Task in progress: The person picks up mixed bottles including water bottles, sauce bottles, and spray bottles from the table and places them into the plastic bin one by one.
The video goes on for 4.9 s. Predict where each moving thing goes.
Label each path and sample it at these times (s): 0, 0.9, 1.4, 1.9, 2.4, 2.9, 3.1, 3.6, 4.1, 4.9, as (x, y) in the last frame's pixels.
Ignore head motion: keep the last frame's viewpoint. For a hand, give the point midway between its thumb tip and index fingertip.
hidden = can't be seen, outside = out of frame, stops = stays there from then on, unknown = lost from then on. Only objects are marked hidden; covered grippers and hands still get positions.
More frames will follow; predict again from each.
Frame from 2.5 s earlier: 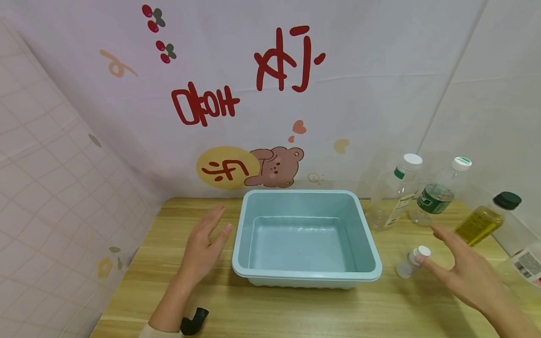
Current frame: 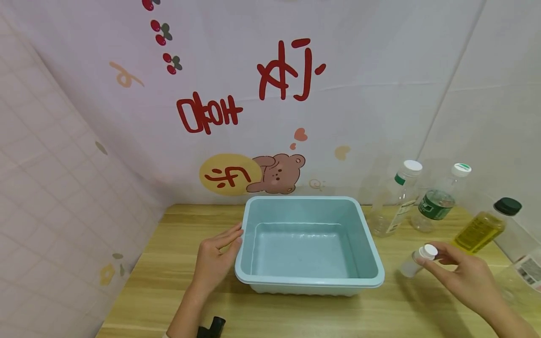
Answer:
small translucent bottle with white cap: (418, 262) (419, 237) (413, 222) (401, 212) (386, 205) (371, 197) (365, 196) (350, 191) (332, 187) (303, 189)
right hand: (425, 255) (430, 230) (427, 216) (413, 207) (396, 201) (381, 193) (375, 192) (359, 184) (338, 178) (303, 182)

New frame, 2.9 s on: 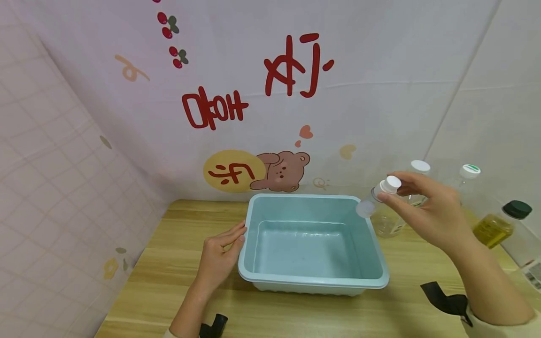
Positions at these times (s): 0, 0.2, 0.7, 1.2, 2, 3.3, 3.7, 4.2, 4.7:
small translucent bottle with white cap: (378, 197) (372, 195) (357, 190) (339, 186) (309, 187) (279, 211) (274, 217) (272, 224) (274, 227)
right hand: (389, 193) (383, 191) (366, 183) (344, 176) (309, 180) (275, 206) (273, 212) (269, 220) (273, 224)

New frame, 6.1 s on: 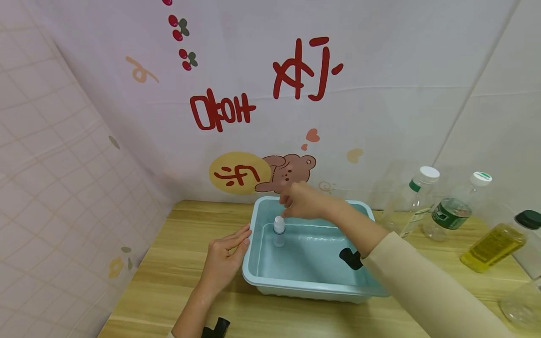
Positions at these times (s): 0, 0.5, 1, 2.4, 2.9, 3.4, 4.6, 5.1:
right hand: (281, 213) (286, 206) (300, 199) (361, 193) (385, 184) (408, 173) (431, 175) (427, 181)

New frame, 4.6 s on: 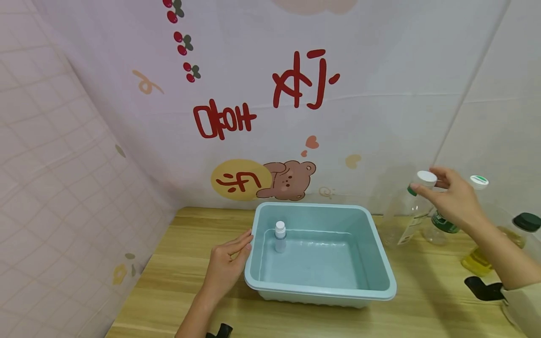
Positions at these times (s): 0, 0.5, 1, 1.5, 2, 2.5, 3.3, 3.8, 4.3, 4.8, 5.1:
tall clear bottle with white cap and green neck band: (406, 212) (406, 212) (406, 211) (409, 208) (416, 200) (416, 191) (412, 178) (402, 175) (384, 175) (360, 181) (348, 186)
right hand: (427, 179) (424, 185) (422, 186) (428, 182) (440, 169) (443, 158) (441, 139) (433, 134) (410, 133) (383, 137) (367, 142)

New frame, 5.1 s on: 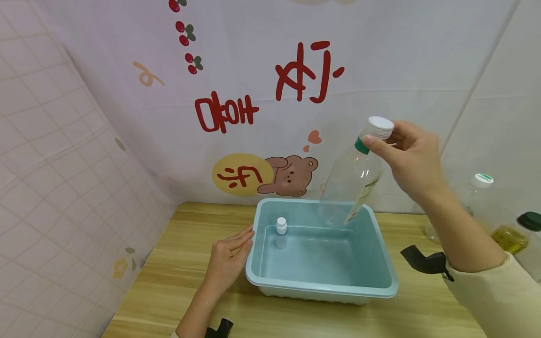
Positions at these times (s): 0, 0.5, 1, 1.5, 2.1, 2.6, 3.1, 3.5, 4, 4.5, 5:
tall clear bottle with white cap and green neck band: (352, 179) (335, 189) (323, 199) (315, 211) (309, 222) (305, 229) stops
right hand: (371, 135) (346, 146) (324, 165) (313, 184) (310, 198) (308, 204) (308, 202) (315, 193) (331, 185) (350, 186) (381, 188)

